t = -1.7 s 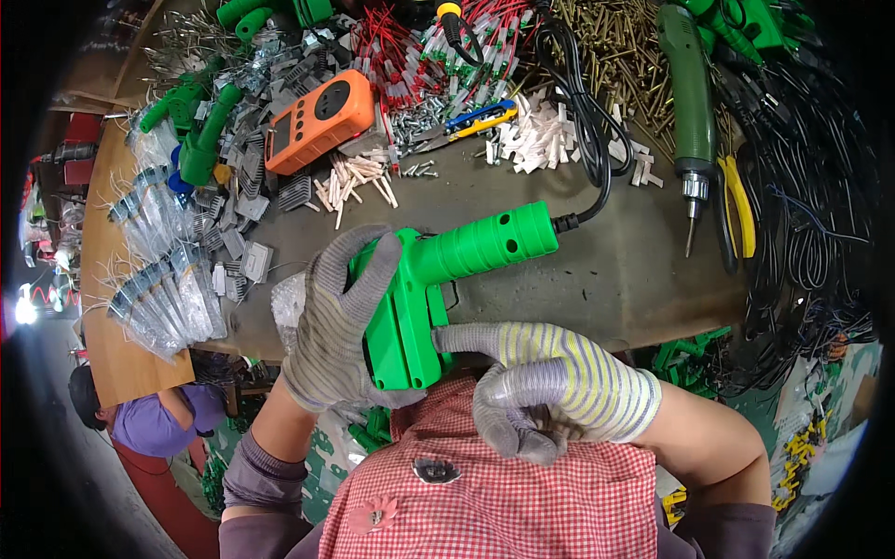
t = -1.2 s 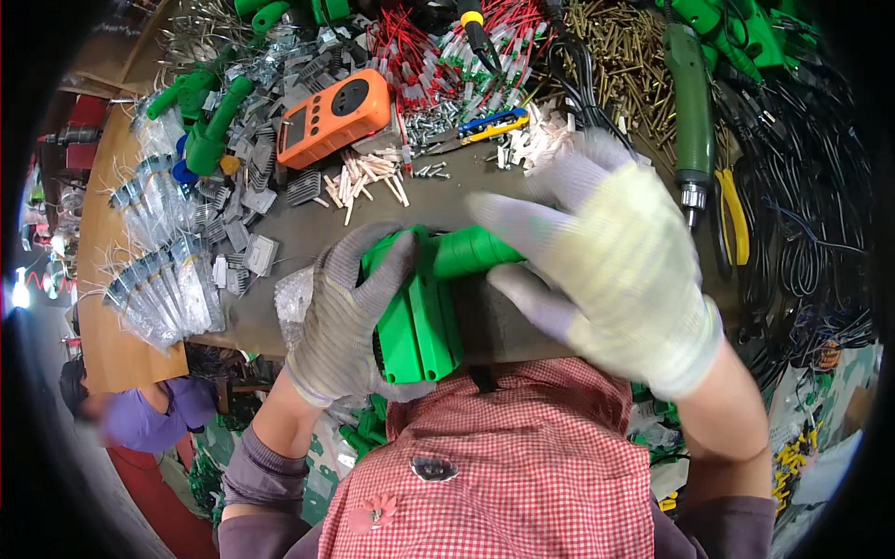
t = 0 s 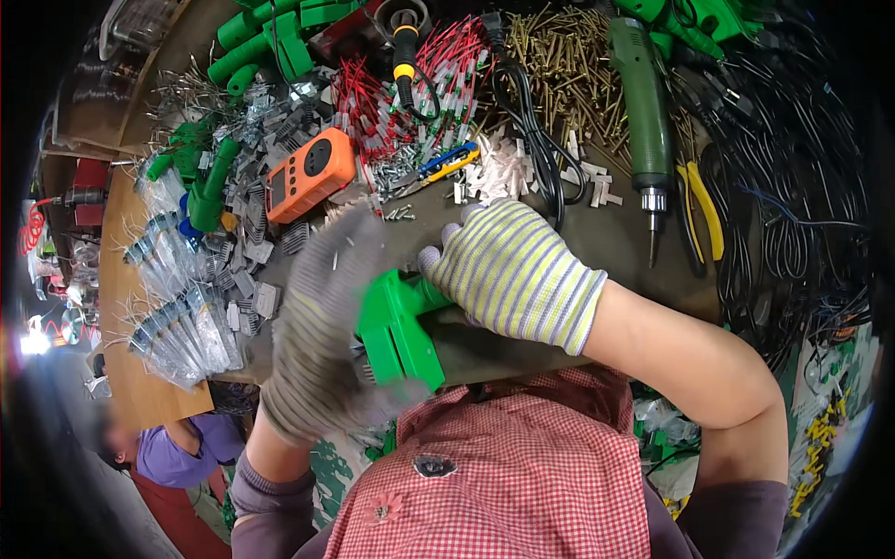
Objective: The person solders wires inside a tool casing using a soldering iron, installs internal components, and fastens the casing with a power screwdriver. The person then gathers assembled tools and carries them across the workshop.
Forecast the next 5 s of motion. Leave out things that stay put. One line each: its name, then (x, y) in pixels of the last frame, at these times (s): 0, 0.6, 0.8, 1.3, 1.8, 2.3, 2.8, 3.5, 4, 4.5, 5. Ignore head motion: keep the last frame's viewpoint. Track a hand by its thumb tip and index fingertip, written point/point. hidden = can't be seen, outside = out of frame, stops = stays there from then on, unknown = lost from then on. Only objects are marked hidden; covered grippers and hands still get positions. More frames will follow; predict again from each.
green pipe welding tool with cord: (396, 307) (392, 309) (375, 309) (364, 311) (366, 314) (374, 314) (372, 312) (403, 376) (356, 316) stops
left hand: (426, 396)/(369, 227) (414, 409)/(372, 268) (363, 395)/(348, 271) (406, 371)/(382, 274) (418, 379)/(399, 288) (415, 374)/(398, 285) (419, 381)/(396, 277) (488, 381)/(457, 291) (379, 228)/(384, 209) (386, 236)/(390, 224) (379, 311)/(391, 291)
right hand: (447, 310)/(445, 259) (487, 312)/(476, 257) (488, 316)/(472, 256) (463, 309)/(433, 261) (467, 322)/(441, 276) (469, 345)/(442, 302) (442, 289)/(484, 279) (445, 277)/(480, 267) (448, 236)/(452, 223) (462, 231)/(466, 179) (431, 209)/(403, 197)

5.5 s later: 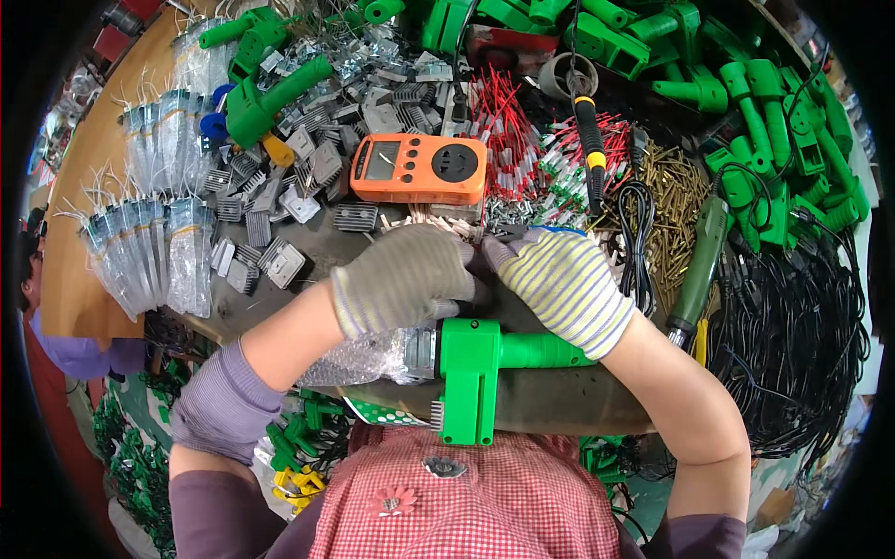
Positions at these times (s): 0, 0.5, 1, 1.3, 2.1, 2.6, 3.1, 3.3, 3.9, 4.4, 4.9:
green pipe welding tool with cord: (471, 352) (471, 352) (471, 352) (471, 352) (471, 352) (471, 352) (471, 352) (471, 352) (471, 352) (476, 378) (469, 378)
long brass screw: hidden hidden hidden hidden hidden hidden (697, 222) (637, 277) (523, 306) (535, 319) (521, 325)
long brass screw: hidden hidden hidden hidden hidden hidden hidden (633, 299) (520, 376) (519, 376) hidden
left hand: (448, 304)/(473, 294) (449, 278)/(455, 263) (436, 452)/(452, 445) (430, 367)/(441, 356) (560, 345)/(563, 329) (542, 359)/(565, 335) (563, 329)/(588, 275) (595, 311)/(587, 285) (526, 312)/(528, 310) (538, 333)/(548, 319) (523, 325)/(526, 314)
right hand: (509, 266)/(511, 250) (520, 257)/(516, 241) (503, 441)/(494, 397) (491, 438)/(479, 414) (581, 400)/(569, 378) (666, 220)/(665, 198) (717, 227)/(714, 217) (672, 275)/(668, 259) (538, 388)/(555, 362) (538, 391)/(546, 376) (515, 408)/(499, 372)

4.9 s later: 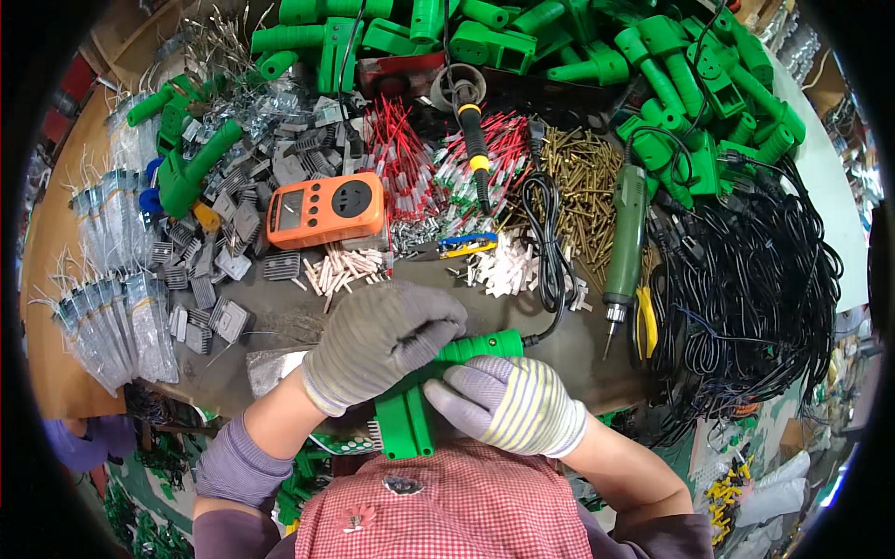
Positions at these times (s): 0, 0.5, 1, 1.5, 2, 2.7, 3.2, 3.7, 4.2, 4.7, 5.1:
green pipe welding tool with cord: (403, 391) (397, 375) (396, 396) (403, 369) (403, 370) (408, 370) (424, 348) (437, 349) (427, 345) (427, 362) (397, 388)
dark green electric screwdriver: (626, 243) (635, 240) (690, 249) (622, 311) (615, 298) (649, 328) (516, 523) (520, 483) (454, 543) outside (386, 386)
left hand: (447, 332)/(448, 321) (442, 325)/(447, 310) (454, 345)/(460, 324) (483, 376)/(461, 345) (482, 376)/(459, 344) (478, 373)/(464, 342) (502, 323)/(469, 304) (500, 307)/(473, 297) (492, 298)/(478, 295) (506, 338)/(488, 323) (402, 410)/(391, 342)
right hand: (463, 412)/(437, 381) (619, 243)/(659, 204) (727, 248)/(648, 195) (534, 354)/(535, 230) (546, 357)/(571, 258) (624, 325)/(626, 244) outside/(498, 436) (464, 486)/(493, 387) (427, 540)/(445, 460) (524, 409)/(495, 449) (341, 459)/(374, 203)

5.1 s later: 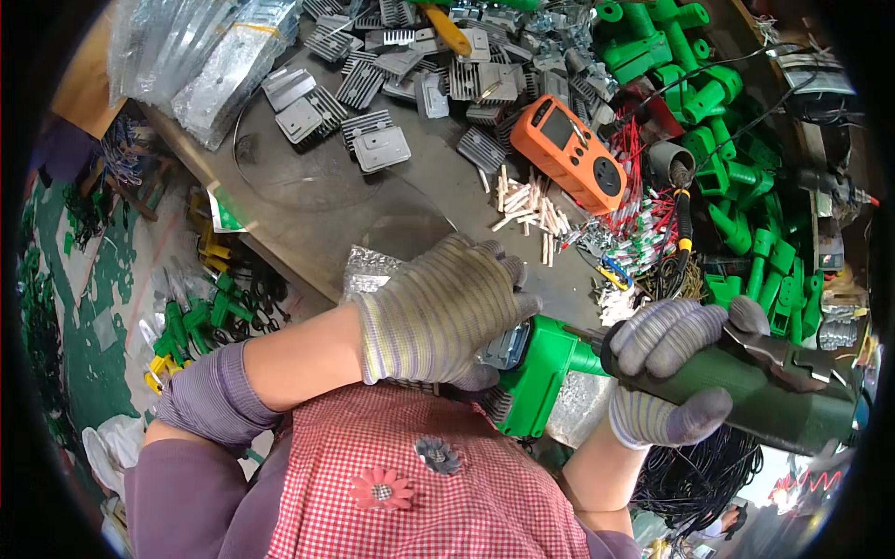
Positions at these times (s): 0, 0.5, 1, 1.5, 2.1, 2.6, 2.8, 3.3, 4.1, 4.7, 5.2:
green pipe welding tool with cord: (541, 355) (543, 356) (538, 355) (530, 348) (528, 350) (527, 349) (523, 346) (523, 346) (526, 349) (529, 350) (536, 348)
dark green electric screwdriver: (727, 384) (682, 344) (721, 375) (660, 364) (653, 360) (656, 360) (654, 378) (638, 392) (637, 393) (637, 394) (631, 387)
left hand: (482, 366)/(521, 301) (475, 373)/(524, 299) (474, 373)/(509, 297) (480, 369)/(510, 294) (477, 375)/(508, 296) (475, 373)/(516, 295) (473, 372)/(516, 296) (472, 367)/(516, 294) (477, 375)/(517, 294) (476, 371)/(519, 294) (411, 366)/(474, 281)
right hand: (719, 424)/(747, 276) (688, 396)/(704, 265) (779, 395)/(775, 326) (723, 378)/(706, 353) (709, 366)/(700, 349) (710, 366)/(704, 348) (709, 383)/(702, 365) (694, 396)/(685, 381) (693, 400)/(680, 395) (692, 402)/(682, 398) (693, 394)/(679, 367)

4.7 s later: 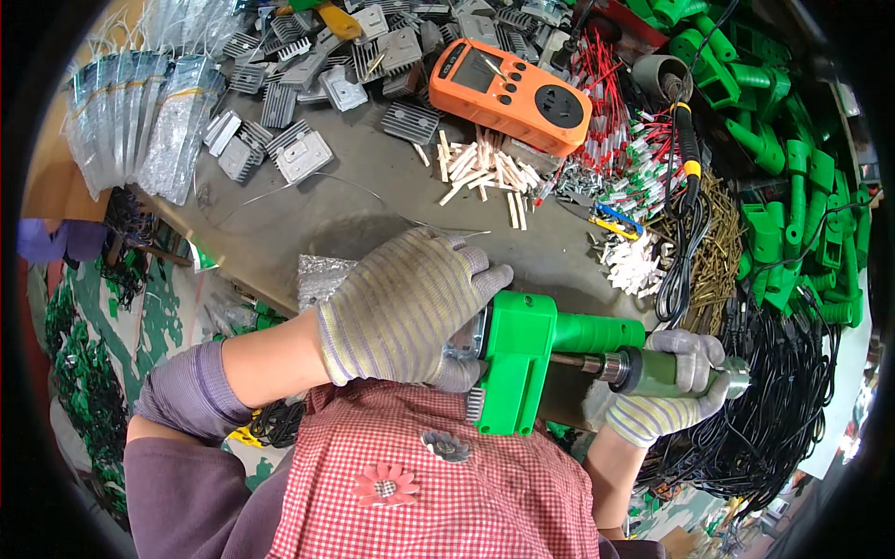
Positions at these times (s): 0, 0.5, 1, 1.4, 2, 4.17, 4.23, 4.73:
green pipe welding tool with cord: (520, 333) (519, 331) (521, 395) (494, 342) (550, 422) (214, 380) (222, 374) (228, 378)
dark green electric screwdriver: (660, 373) (656, 363) (685, 353) (716, 333) (734, 367) hidden hidden hidden
left hand: (465, 363)/(498, 271) (391, 365)/(430, 267) (410, 427)/(439, 353) (358, 361)/(389, 277) (249, 347)/(223, 338) (223, 383)/(229, 383) (235, 381)/(236, 381) (367, 364)/(363, 358)
right hand: (734, 375)/(722, 370) (739, 362)/(718, 329) (738, 332)/(725, 323) (714, 321)/(761, 293) unknown

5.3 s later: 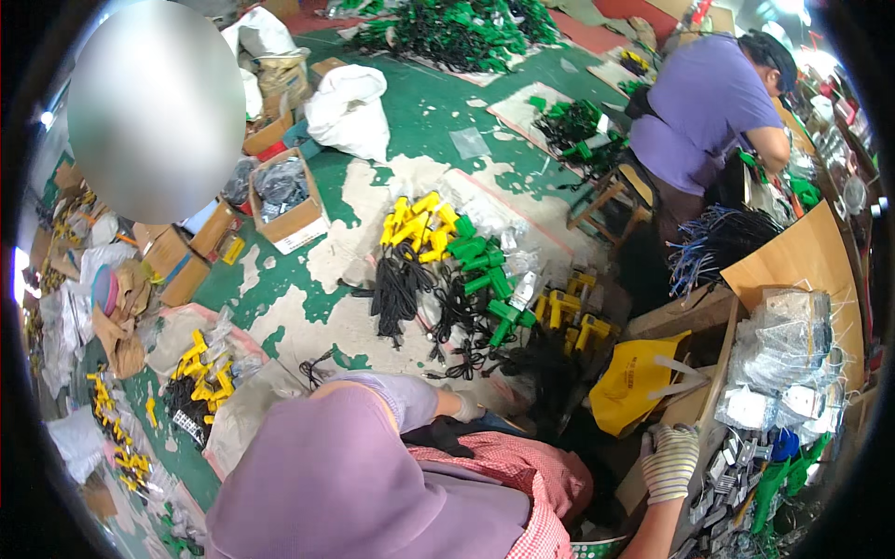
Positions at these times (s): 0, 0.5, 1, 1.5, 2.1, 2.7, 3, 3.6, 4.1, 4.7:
left hand: (471, 425)/(469, 412) (504, 410)/(498, 400) (501, 383)/(495, 379) (526, 351)/(527, 340) (537, 403)/(530, 393) (522, 413)/(519, 403) (512, 414)/(509, 406) (495, 410)/(495, 405) (486, 414)/(483, 411) (463, 411)/(463, 410)
right hand: (646, 437)/(653, 432) (646, 434)/(653, 431) (648, 432)/(656, 427) (652, 411)/(664, 396) (652, 409)/(664, 390) (641, 421)/(656, 401) (647, 421)/(660, 403) (641, 426)/(648, 418) (561, 425)/(568, 418) (549, 434)/(557, 428)

